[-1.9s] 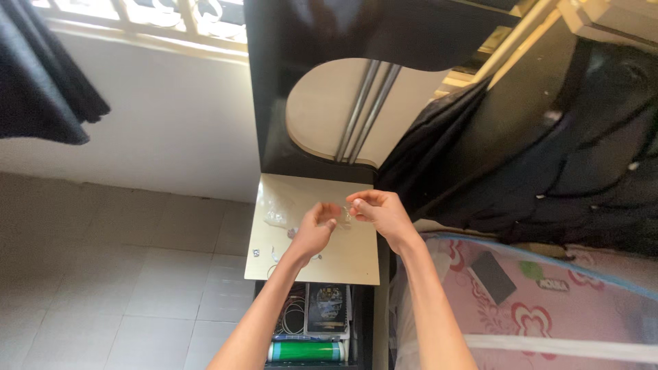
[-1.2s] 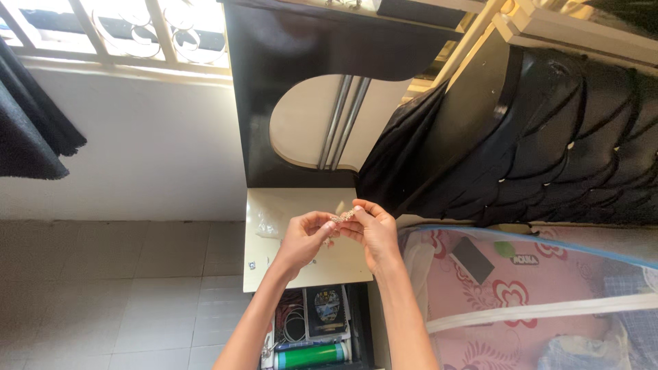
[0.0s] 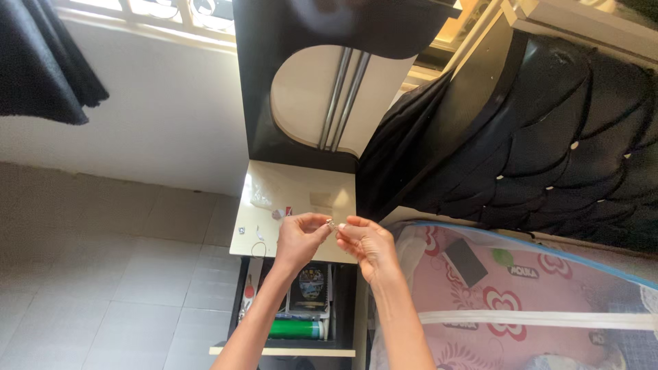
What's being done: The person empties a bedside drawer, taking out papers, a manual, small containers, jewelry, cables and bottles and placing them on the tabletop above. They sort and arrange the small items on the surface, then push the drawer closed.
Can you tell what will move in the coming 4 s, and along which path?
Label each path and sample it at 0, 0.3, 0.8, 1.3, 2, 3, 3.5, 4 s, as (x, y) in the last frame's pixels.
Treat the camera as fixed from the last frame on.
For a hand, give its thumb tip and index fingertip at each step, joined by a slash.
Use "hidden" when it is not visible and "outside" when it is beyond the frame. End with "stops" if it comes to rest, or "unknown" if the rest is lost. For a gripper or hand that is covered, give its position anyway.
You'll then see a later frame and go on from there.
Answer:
metal link bracelet: (333, 226) (330, 242) (331, 271) (308, 312) (276, 301) hidden hidden hidden
left hand: (329, 224)/(329, 220) (323, 240)/(322, 235) (322, 286)/(316, 275) (315, 314)/(311, 307) (284, 314)/(259, 300) (278, 321)/(263, 308) (284, 302)/(271, 294) (289, 274)/(292, 274)
right hand: (344, 226)/(349, 219) (354, 242)/(358, 235) (351, 255)/(356, 245) (318, 300)/(316, 299) (273, 289)/(271, 283) (266, 281)/(258, 281) (276, 272)/(267, 278) (298, 265)/(293, 269)

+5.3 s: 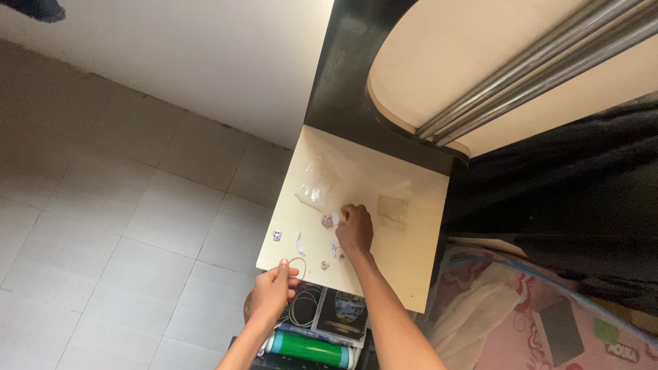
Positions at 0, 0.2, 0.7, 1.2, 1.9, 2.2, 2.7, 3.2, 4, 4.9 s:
left hand: (286, 261)/(298, 274) (284, 263)/(294, 275) (292, 266)/(301, 277) (298, 269)/(306, 280) (300, 271)/(307, 281) (302, 274)/(309, 283) (300, 277)/(306, 286) (314, 262)/(318, 270) (318, 280)/(321, 288) (306, 281)/(308, 286)
right hand: (342, 225)/(342, 215) (357, 222)/(354, 218) (370, 228)/(366, 225) (334, 242)/(336, 241) (372, 246)/(372, 232) (354, 259)/(353, 250) (333, 257)/(336, 254) (354, 241)/(353, 245) (351, 249)/(354, 252) (342, 236)/(342, 232)

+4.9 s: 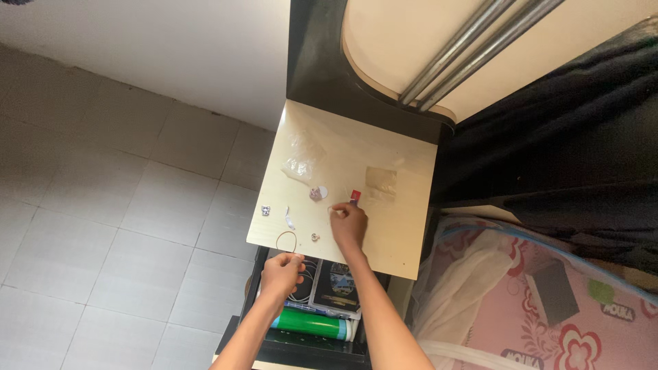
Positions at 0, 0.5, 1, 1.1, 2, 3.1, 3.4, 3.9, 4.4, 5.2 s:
square silver jewelry piece: (265, 211) (269, 213) (272, 230) (284, 240) (396, 315) (323, 347) (319, 308) hidden hidden hidden
left hand: (300, 257)/(302, 262) (267, 240)/(272, 238) (273, 237)/(274, 233) (286, 240)/(289, 239) (353, 294)/(359, 297) (315, 332)/(314, 330) (308, 326)/(308, 323) (302, 306)/(303, 301) (300, 309)/(298, 298) (296, 306)/(293, 297)
right hand: (334, 212)/(334, 208) (267, 217)/(270, 210) (277, 221)/(276, 229) (287, 231)/(284, 237) (402, 285)/(385, 271) (322, 334)/(317, 320) (319, 297)/(318, 285) (295, 269)/(295, 263) (299, 278)/(285, 268) (289, 261)/(280, 260)

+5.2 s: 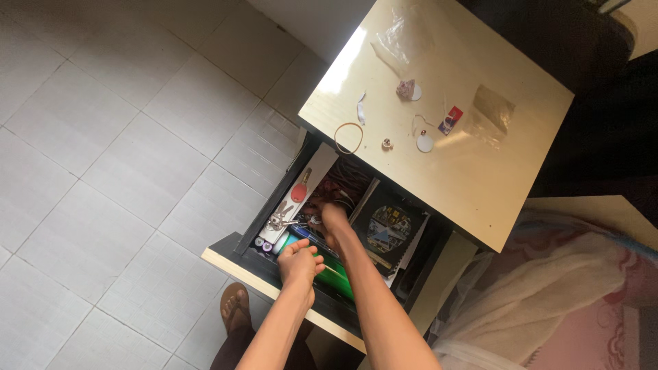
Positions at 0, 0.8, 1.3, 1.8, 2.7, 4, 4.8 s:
clear plastic bag: (397, 44) (397, 44) (397, 44) (397, 44) (458, 48) (611, 60) outside
white round tag: (425, 144) (425, 144) (425, 144) (425, 144) (425, 144) (425, 144) (439, 180)
left hand: (309, 252)/(308, 242) (323, 244)/(321, 234) (352, 214)/(345, 205) (340, 156)/(339, 160) (395, 100)/(394, 117) (380, 202)/(372, 200) (391, 199)/(385, 199)
right hand: (316, 200)/(305, 196) (336, 196)/(320, 206) (381, 190)/(378, 190) (382, 114)/(382, 128) (434, 125)/(432, 120) (407, 168)/(418, 161) (438, 193)/(435, 194)

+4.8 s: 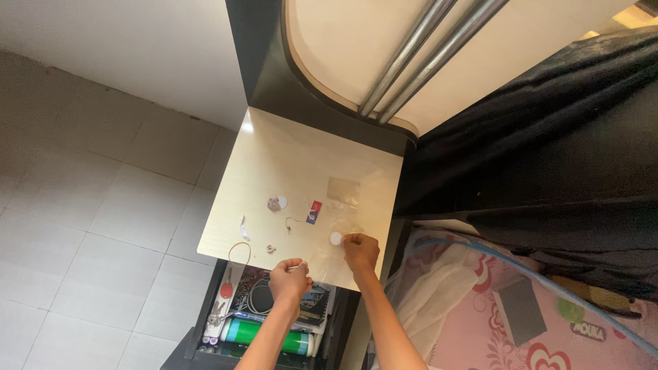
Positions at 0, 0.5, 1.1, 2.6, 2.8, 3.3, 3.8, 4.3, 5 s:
red and blue tag: (314, 212) (314, 212) (314, 212) (314, 212) (314, 212) (314, 212) (314, 212) (314, 209) (349, 249)
white round tag: (282, 202) (282, 201) (324, 207) (342, 228) stops
small gold earring: (270, 249) (270, 249) (270, 249) (343, 243) hidden hidden hidden hidden hidden
left hand: (305, 264)/(302, 263) (281, 247)/(279, 245) (246, 234)/(245, 229) (266, 250)/(256, 246) (271, 250)/(266, 248) (271, 251)/(267, 249) (286, 231)/(278, 228) (287, 226)/(281, 223) (325, 253)/(321, 251)
right hand: (347, 240)/(346, 240) (289, 209)/(287, 199) (330, 210)/(334, 210) (338, 241)/(343, 234) (332, 242)/(335, 234) (312, 227)/(314, 227) (332, 239)/(334, 239) (307, 211)/(314, 217) (350, 246)/(351, 249)

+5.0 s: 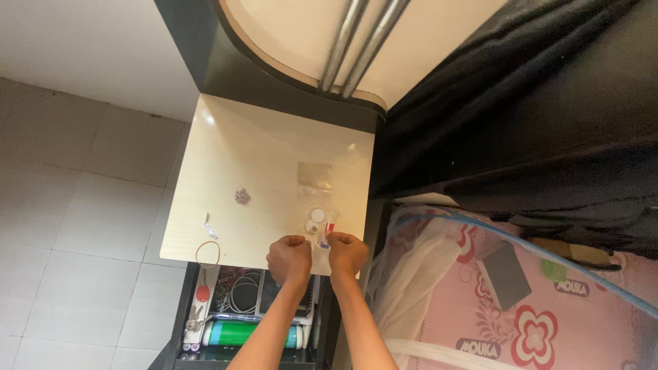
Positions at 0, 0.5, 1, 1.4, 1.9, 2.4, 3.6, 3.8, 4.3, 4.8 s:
clear plastic bag: (318, 223) (318, 223) (318, 223) (318, 223) (318, 223) (318, 223) (318, 223) (318, 223) (318, 238) (325, 253)
pink flower-shaped trinket: (242, 196) (242, 196) (243, 196) (292, 205) hidden hidden (312, 242) stops
white paper strip: (210, 225) (210, 225) (211, 218) (266, 230) hidden hidden hidden hidden hidden hidden
left hand: (305, 242)/(301, 240) (270, 235)/(266, 234) (213, 224)/(210, 223) (273, 220)/(274, 222) (302, 241)/(301, 237) (301, 243)/(303, 239) (280, 276)/(289, 266) (283, 273)/(291, 265) (292, 263)/(299, 255) (281, 276)/(287, 273)
right hand: (330, 232)/(332, 235) (334, 226)/(333, 229) (248, 198)/(247, 195) (293, 204)/(294, 200) (331, 221)/(332, 219) (337, 217)/(340, 214) (323, 236)/(323, 233) (335, 238)/(336, 234) (329, 241)/(329, 234) (329, 273)/(322, 250)

